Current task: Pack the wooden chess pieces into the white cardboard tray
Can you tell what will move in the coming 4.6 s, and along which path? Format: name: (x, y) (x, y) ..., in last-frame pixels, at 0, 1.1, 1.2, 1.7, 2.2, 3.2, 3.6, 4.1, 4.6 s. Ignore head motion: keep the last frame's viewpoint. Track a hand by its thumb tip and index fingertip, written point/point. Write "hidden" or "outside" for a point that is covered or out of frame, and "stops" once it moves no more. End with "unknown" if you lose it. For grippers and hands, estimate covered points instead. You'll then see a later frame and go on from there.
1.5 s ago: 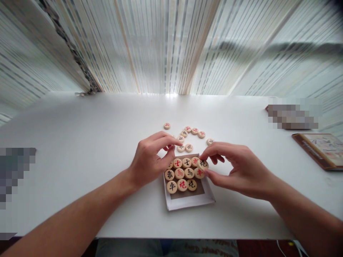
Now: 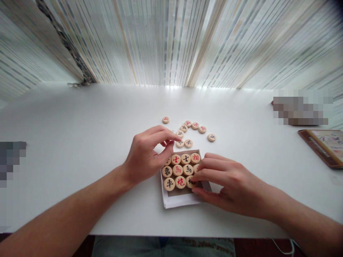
left hand: (171, 141)/(181, 143) (164, 134)/(172, 134) (162, 132)/(170, 131) (154, 122)/(158, 120) (155, 124)/(160, 121) (157, 124)/(159, 122) (156, 123)/(158, 121) (157, 123)/(160, 122) (159, 126)/(163, 124)
right hand: (195, 185)/(195, 189) (219, 129)/(220, 138) (221, 127)/(220, 134) (224, 125)/(220, 131) (220, 125)/(220, 133) (219, 125)/(220, 133) (220, 126)/(219, 133) (218, 128)/(217, 134) (215, 130)/(212, 129)

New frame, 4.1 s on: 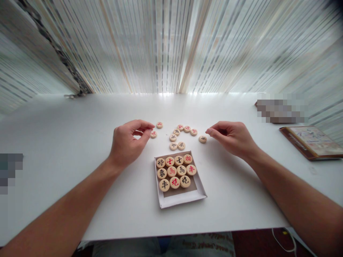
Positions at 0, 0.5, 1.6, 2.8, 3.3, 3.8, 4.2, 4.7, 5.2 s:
round wooden chess piece with red 兵 character: (187, 128) (187, 128) (187, 128) (176, 146) (176, 147) (176, 146) (176, 144) (180, 148) (180, 149)
left hand: (151, 129)/(154, 128) (153, 132)/(157, 130) (158, 134)/(161, 133) (177, 149)/(178, 148) (179, 151)/(178, 146) (179, 147)/(178, 147) (179, 147)/(178, 139) (184, 155)/(180, 145) (182, 161)/(184, 148)
right hand: (207, 131)/(208, 136) (205, 133)/(203, 132) (187, 134)/(189, 126) (175, 153)/(173, 144) (174, 152)/(174, 146) (176, 149)/(173, 142) (177, 149)/(173, 136) (175, 162)/(177, 147) (176, 152)/(176, 154)

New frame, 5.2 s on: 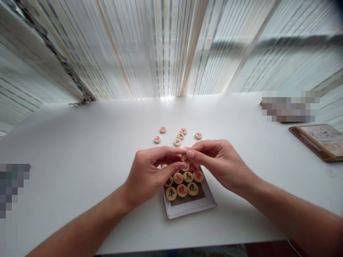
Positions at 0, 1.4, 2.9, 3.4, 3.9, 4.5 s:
round wooden chess piece with red 兵 character: (186, 155) (189, 160) (184, 151) (184, 152) (184, 154) (187, 162)
left hand: (189, 168)/(191, 155) (189, 171)/(194, 159) (188, 164)/(184, 148) (188, 163)/(184, 147) (187, 165)/(186, 149) (189, 171)/(194, 158)
right hand: (183, 159)/(183, 161) (183, 172)/(186, 163) (185, 162)/(185, 147) (185, 165)/(181, 146) (184, 163)/(180, 156) (180, 174)/(187, 168)

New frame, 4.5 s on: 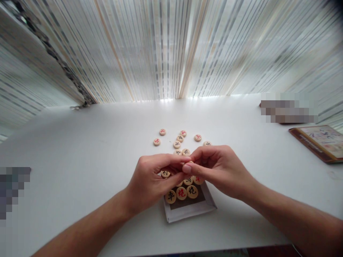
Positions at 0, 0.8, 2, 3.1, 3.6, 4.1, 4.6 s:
round wooden chess piece with red 兵 character: (186, 165) (187, 164) (184, 158) (187, 165) (198, 160) (208, 194) (204, 192)
left hand: (188, 174)/(193, 161) (193, 176)/(195, 158) (186, 166)/(184, 154) (182, 167)/(188, 168) (175, 161)/(184, 158) stops
right hand: (179, 177)/(186, 170) (182, 180)/(186, 170) (183, 166)/(178, 159) (184, 177)/(179, 166) (195, 171)/(192, 164) (210, 198)/(205, 198) (206, 196)/(204, 199)

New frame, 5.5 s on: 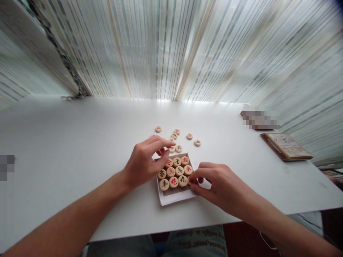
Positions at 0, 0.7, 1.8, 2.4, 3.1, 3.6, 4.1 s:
round wooden chess piece with red 兵 character: (189, 136) (189, 136) (189, 136) (181, 135) (174, 148) (174, 148) (175, 146)
left hand: (167, 150)/(176, 147) (166, 149)/(176, 146) (146, 131)/(149, 127) (165, 139)/(166, 137) (179, 149)/(180, 145) (180, 149)/(179, 146) (179, 148)/(177, 139)
right hand: (194, 183)/(190, 187) (194, 182)/(192, 186) (189, 138)/(187, 135) (176, 139)/(179, 136) (173, 152)/(171, 145) (174, 151)/(174, 146) (173, 154)/(173, 140)

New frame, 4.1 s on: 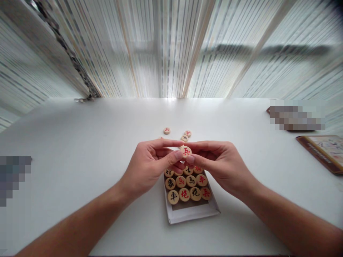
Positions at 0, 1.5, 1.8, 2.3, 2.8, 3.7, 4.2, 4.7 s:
round wooden chess piece with red 兵 character: (186, 152) (194, 158) (192, 158) (189, 151) (188, 150) (189, 152) (189, 154) (192, 160)
left hand: (192, 157)/(189, 144) (199, 169)/(196, 156) (197, 175)/(192, 156) (190, 164)/(188, 152) (189, 161)/(187, 146) (190, 158)/(188, 150) (194, 167)/(191, 147) (192, 171)/(196, 159)
right hand: (185, 164)/(184, 146) (185, 171)/(190, 156) (185, 169)/(189, 156) (187, 164)/(190, 150) (186, 163)/(189, 145) (185, 161)/(183, 159) (183, 166)/(189, 168) (179, 164)/(192, 174)

